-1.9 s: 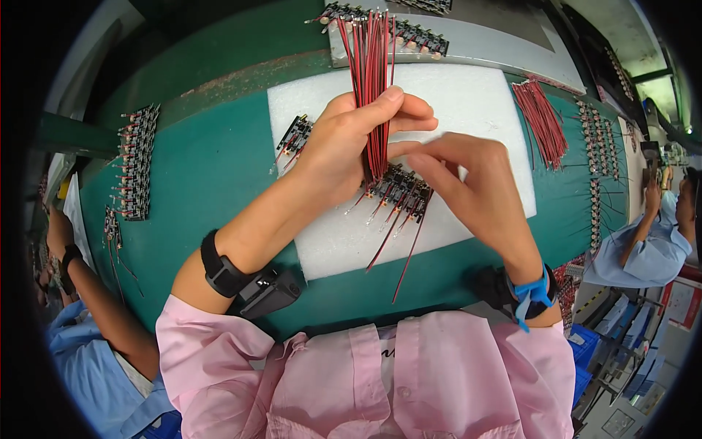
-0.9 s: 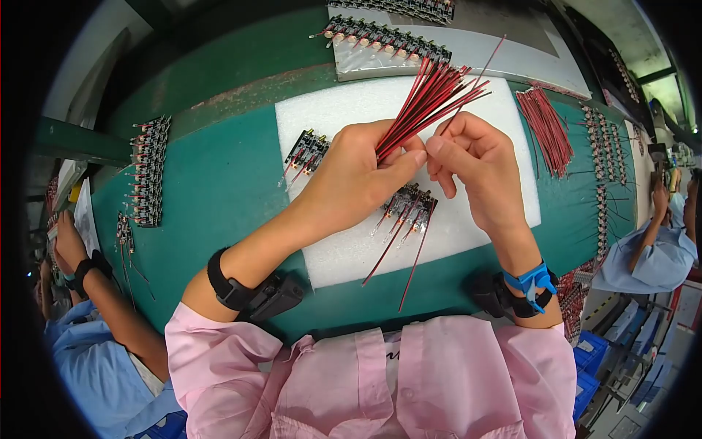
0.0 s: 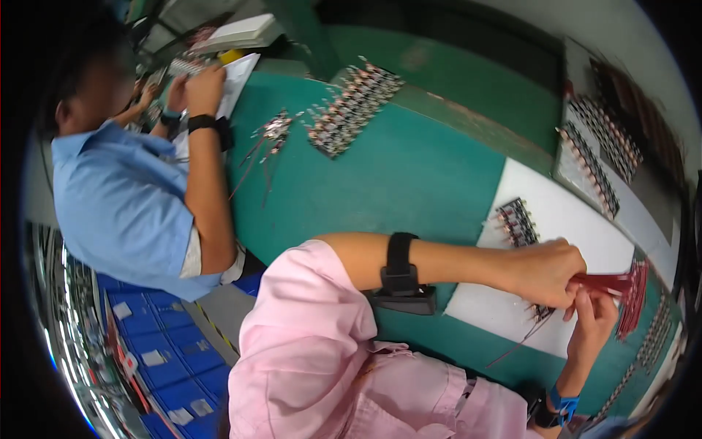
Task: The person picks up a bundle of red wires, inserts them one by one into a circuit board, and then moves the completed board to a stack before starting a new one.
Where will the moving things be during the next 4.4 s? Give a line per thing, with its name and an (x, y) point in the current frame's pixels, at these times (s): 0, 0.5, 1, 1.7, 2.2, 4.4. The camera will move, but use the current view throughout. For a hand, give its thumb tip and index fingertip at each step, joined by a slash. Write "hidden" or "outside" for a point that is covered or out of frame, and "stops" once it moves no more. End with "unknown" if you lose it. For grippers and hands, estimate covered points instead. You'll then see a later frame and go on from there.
bundle of red wires: (598, 284) (597, 304) (593, 298) (561, 248) (560, 248) hidden
single red wire: (615, 264) (618, 277) (604, 263) (589, 249) hidden (591, 248)
left hand: (571, 294)/(561, 289) (564, 298)/(563, 285) (561, 291)/(560, 281) (539, 262)/(532, 241) (539, 261)/(532, 241) unknown
right hand: (583, 293)/(578, 289) (588, 295)/(585, 289) (577, 292)/(575, 289) (551, 277)/(553, 282) unknown

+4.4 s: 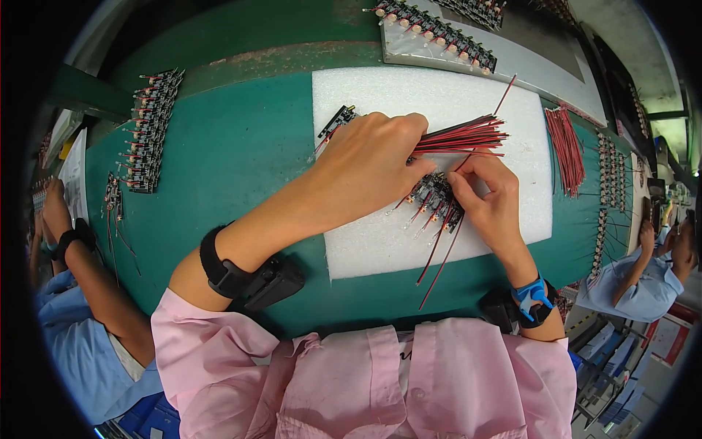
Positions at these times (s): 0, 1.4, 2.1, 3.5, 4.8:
bundle of red wires: hidden (375, 38) (420, 49) (438, 59) (396, 71)
single red wire: (489, 121) hidden hidden (439, 252) (439, 252)
right hand: (455, 179)/(461, 177) (486, 191)/(473, 174) unknown

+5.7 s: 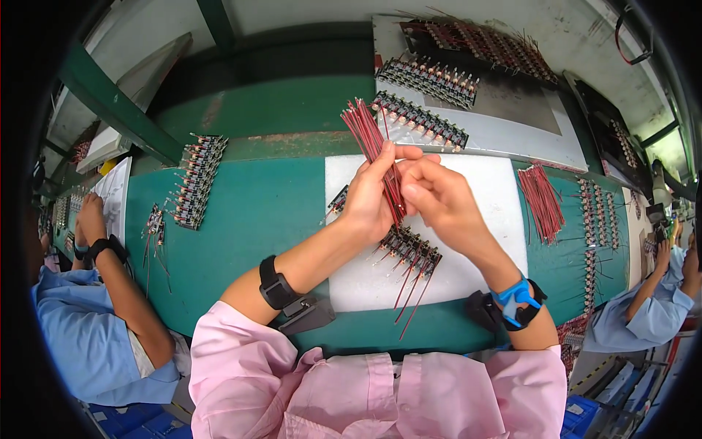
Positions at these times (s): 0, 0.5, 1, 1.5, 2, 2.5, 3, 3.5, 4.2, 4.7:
bundle of red wires: (378, 159) (378, 158) (371, 152) (247, 90) (266, 91) (336, 105) (343, 113) (356, 129) (398, 139) (393, 144)
single red wire: hidden hidden hidden hidden hidden hidden hidden (393, 105) (426, 131) (439, 150)
left hand: (387, 141)/(419, 154) (396, 145)/(425, 153) (381, 132)/(406, 142) (249, 71)/(269, 74) (275, 64)/(294, 71) (347, 74)/(372, 115) (352, 92)/(390, 107) (374, 114)/(404, 127) (411, 178)/(407, 180) (412, 194)/(402, 195)
right hand: (410, 189)/(412, 189) (405, 186)/(405, 180) (425, 199)/(426, 198) (367, 40)/(369, 45) (487, 41)/(507, 50) (446, 104)/(406, 124) (393, 141)/(396, 148) (406, 142)/(412, 154) (420, 159)/(422, 167) (420, 184)/(421, 191)

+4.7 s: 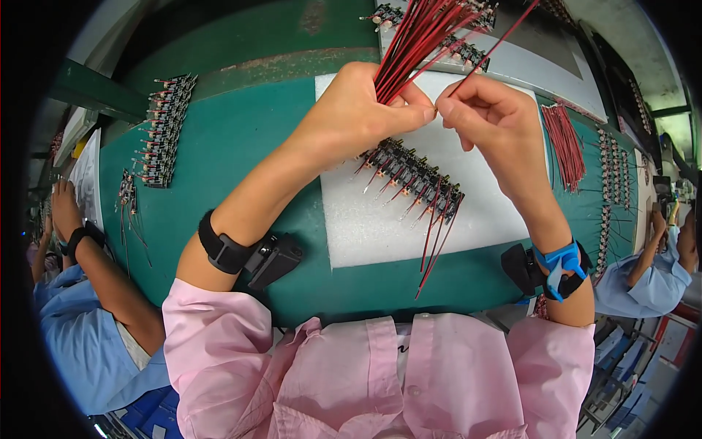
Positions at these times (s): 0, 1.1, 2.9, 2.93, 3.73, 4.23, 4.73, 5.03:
bundle of red wires: (406, 53) (418, 89) (372, 67) (379, 69) (398, 45) (423, 65) (429, 83) (408, 74)
single red wire: (490, 49) (462, 109) (399, 211) stops
single red wire: hidden hidden hidden hidden (468, 49) (458, 60) (473, 72) (452, 104)
left hand: (433, 116)/(419, 118) (413, 130)/(387, 135) (403, 64)/(422, 87) (407, 62)/(427, 84) (420, 74)/(421, 91) (427, 110)/(420, 117) (410, 129)/(401, 133) (414, 124)/(396, 129)
right hand: (444, 104)/(445, 113) (441, 164)/(446, 164) (448, 172)/(445, 165) (449, 171)/(447, 164) (450, 84)/(448, 94) (447, 91)/(445, 100) (430, 126)/(435, 132) (436, 153)/(442, 158)

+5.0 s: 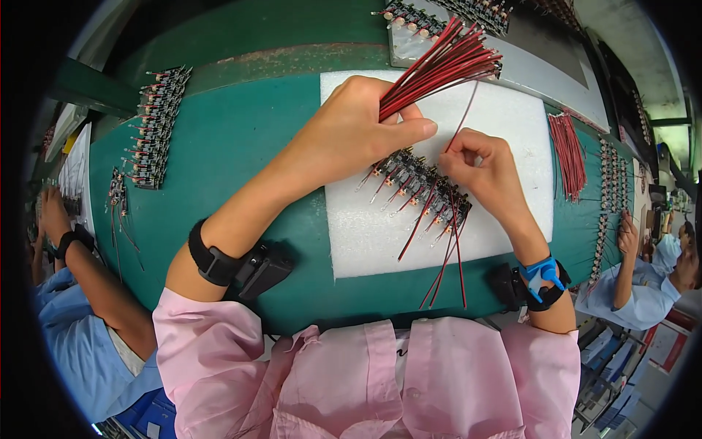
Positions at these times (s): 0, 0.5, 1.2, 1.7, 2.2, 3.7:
bundle of red wires: (426, 77) (425, 81) (427, 81) (414, 66) (370, 45) (408, 52)
single red wire: (466, 110) (462, 109) (478, 112) (465, 112) (410, 190) (410, 190)
left hand: (429, 131)/(408, 134) (427, 130)/(403, 135) (425, 128)/(400, 136) (427, 113)/(404, 124) (400, 65)/(398, 93) (425, 80)/(418, 100)
right hand: (445, 158)/(451, 164) (434, 159)/(443, 165) (437, 159)/(447, 167) (437, 166)/(444, 165) (468, 178)/(453, 159) (448, 82)/(446, 88)

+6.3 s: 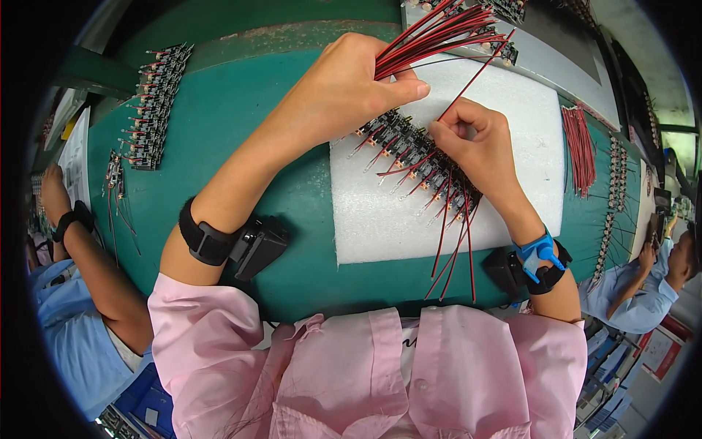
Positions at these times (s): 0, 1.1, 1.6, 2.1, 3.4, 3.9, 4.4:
bundle of red wires: (417, 46) (416, 50) (418, 51) (421, 52) (362, 20) (381, 23) (407, 19)
single red wire: (476, 76) (474, 77) (468, 78) (460, 78) (408, 198) stops
single red wire: hidden hidden hidden hidden hidden (427, 12) outside
left hand: (420, 89)/(394, 92) (421, 94)/(394, 91) (421, 95)/(394, 94) (418, 99)/(400, 97) (396, 10)/(425, 40) (412, 8)/(445, 34) (436, 50)/(423, 69)
right hand: (434, 128)/(445, 138) (434, 130)/(443, 137) (436, 131)/(444, 134) (435, 131)/(442, 130) (458, 124)/(454, 116) (435, 63)/(442, 83) (439, 49)/(440, 63)

